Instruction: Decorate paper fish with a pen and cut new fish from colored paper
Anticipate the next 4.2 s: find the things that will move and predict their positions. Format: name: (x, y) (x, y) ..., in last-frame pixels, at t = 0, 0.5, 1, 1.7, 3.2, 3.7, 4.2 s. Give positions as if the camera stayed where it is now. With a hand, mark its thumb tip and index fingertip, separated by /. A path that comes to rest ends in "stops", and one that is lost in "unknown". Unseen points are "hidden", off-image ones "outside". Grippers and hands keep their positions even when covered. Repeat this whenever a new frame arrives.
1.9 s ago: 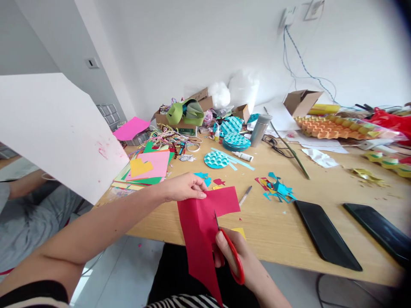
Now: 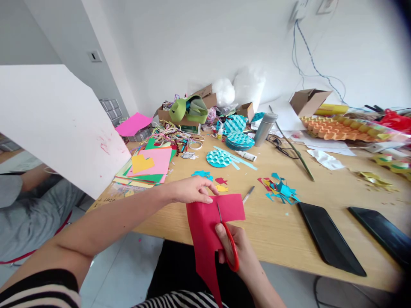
red-handled scissors: (226, 233) (226, 227) (225, 223) (225, 219) hidden hidden (197, 182)
large red paper sheet: (204, 231) (204, 230) (204, 228) (203, 228) hidden (145, 167) (146, 167)
small red paper square: hidden hidden hidden (231, 206) (247, 219) (247, 219) hidden
right hand: (215, 221)/(218, 248) (216, 215)/(215, 239) unknown

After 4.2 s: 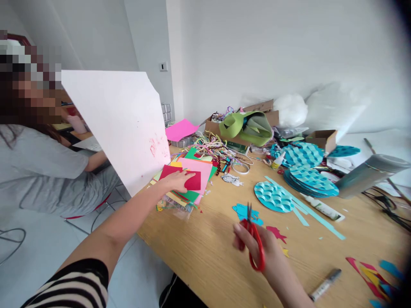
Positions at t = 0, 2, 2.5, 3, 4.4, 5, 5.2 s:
red-handled scissors: (252, 234) (211, 168) (209, 163) (235, 161) hidden (360, 287) (380, 297)
large red paper sheet: (182, 178) (180, 172) (183, 170) (177, 156) (178, 182) stops
light pink paper sheet: (200, 171) (197, 177) (195, 162) (209, 163) hidden (252, 258) (257, 257)
left hand: (185, 191)/(194, 174) (182, 179)/(179, 177) (179, 177)/(179, 175) (172, 163)/(170, 161) (198, 177)/(210, 180) (205, 214)/(211, 220) (216, 227)/(217, 219)
right hand: (234, 224)/(238, 245) (206, 167)/(209, 166) (201, 159)/(203, 160) (226, 163)/(226, 163) unknown

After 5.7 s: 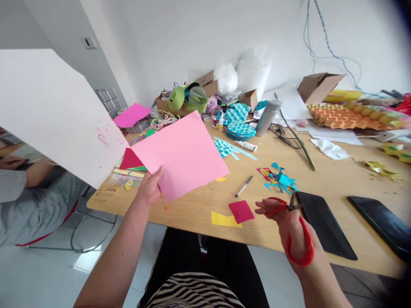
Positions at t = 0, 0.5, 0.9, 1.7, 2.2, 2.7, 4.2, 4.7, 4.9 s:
red-handled scissors: (290, 219) (303, 254) (282, 264) (239, 262) (238, 260) (235, 265) (233, 262) stops
light pink paper sheet: (181, 156) (176, 162) (182, 178) (198, 192) (202, 197) (204, 200) (206, 200) (206, 202) (207, 204)
left hand: (168, 167)/(167, 163) (166, 175)/(163, 170) (173, 188)/(171, 183) (182, 199)/(183, 193) (184, 203)/(184, 197) (186, 205)/(187, 199) stops
right hand: (288, 210)/(265, 202) (300, 251)/(272, 229) (266, 248)/(257, 247) (225, 246)/(226, 265) (225, 247)/(225, 266) (221, 251)/(222, 271) (219, 248)/(221, 267) stops

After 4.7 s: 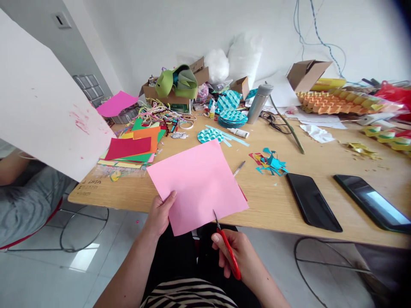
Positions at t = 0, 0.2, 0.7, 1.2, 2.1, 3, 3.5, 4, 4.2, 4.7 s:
red-handled scissors: (224, 241) (224, 241) (223, 241) (222, 241) (217, 237) (217, 235) (218, 239) (217, 241) (218, 243) (220, 243)
light pink paper sheet: (197, 187) (198, 188) (199, 190) (196, 190) (196, 188) (195, 188) (197, 193) stops
left hand: (177, 192)/(178, 185) (177, 193)/(179, 186) (177, 193)/(180, 187) (175, 193)/(178, 188) (181, 199)/(179, 190) (183, 199)/(180, 190) (185, 204)/(182, 193) stops
right hand: (211, 230)/(214, 250) (210, 230)/(212, 249) (208, 229)/(212, 249) (206, 231)/(210, 249) (202, 226)/(206, 245) (203, 222)/(205, 242) (203, 226)/(205, 247) (203, 230)/(204, 250) (203, 232)/(203, 251) (205, 232)/(205, 251)

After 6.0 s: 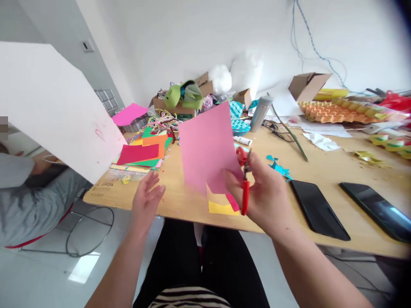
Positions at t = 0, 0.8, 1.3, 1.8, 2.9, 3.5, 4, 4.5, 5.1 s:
red-handled scissors: (244, 177) (195, 240) (220, 250) (231, 269) (243, 240) (246, 234) (240, 248) (229, 245) (230, 243)
light pink paper sheet: (209, 152) (187, 209) (185, 214) (181, 192) (197, 201) (188, 197) (176, 181) (182, 183) (185, 184)
left hand: (164, 186)/(157, 173) (170, 213)/(174, 213) (176, 224)/(178, 222) (167, 209)/(167, 197) (178, 221)/(184, 219) (176, 215)/(177, 207) (171, 203)/(168, 191) (174, 203)/(173, 191) (176, 203)/(175, 192)
right hand: (226, 174)/(227, 174) (196, 234)/(195, 234) (215, 242)/(211, 234) (220, 267)/(218, 278) (224, 226)/(227, 230) (227, 222)/(229, 226) (226, 234)/(225, 244) (215, 231)/(218, 251) (216, 230)/(222, 251)

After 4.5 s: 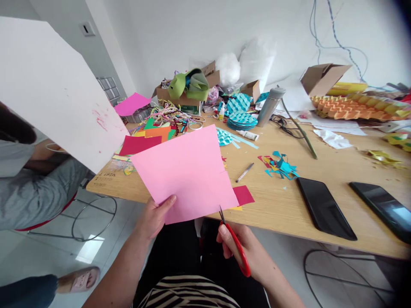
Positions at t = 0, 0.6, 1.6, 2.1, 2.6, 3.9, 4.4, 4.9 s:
light pink paper sheet: (185, 175) (188, 177) (193, 178) (194, 180) (195, 180) (198, 183) stops
left hand: (177, 195)/(176, 184) (179, 196)/(178, 185) (181, 198)/(182, 188) (181, 198)/(184, 189) (186, 204)/(184, 192) stops

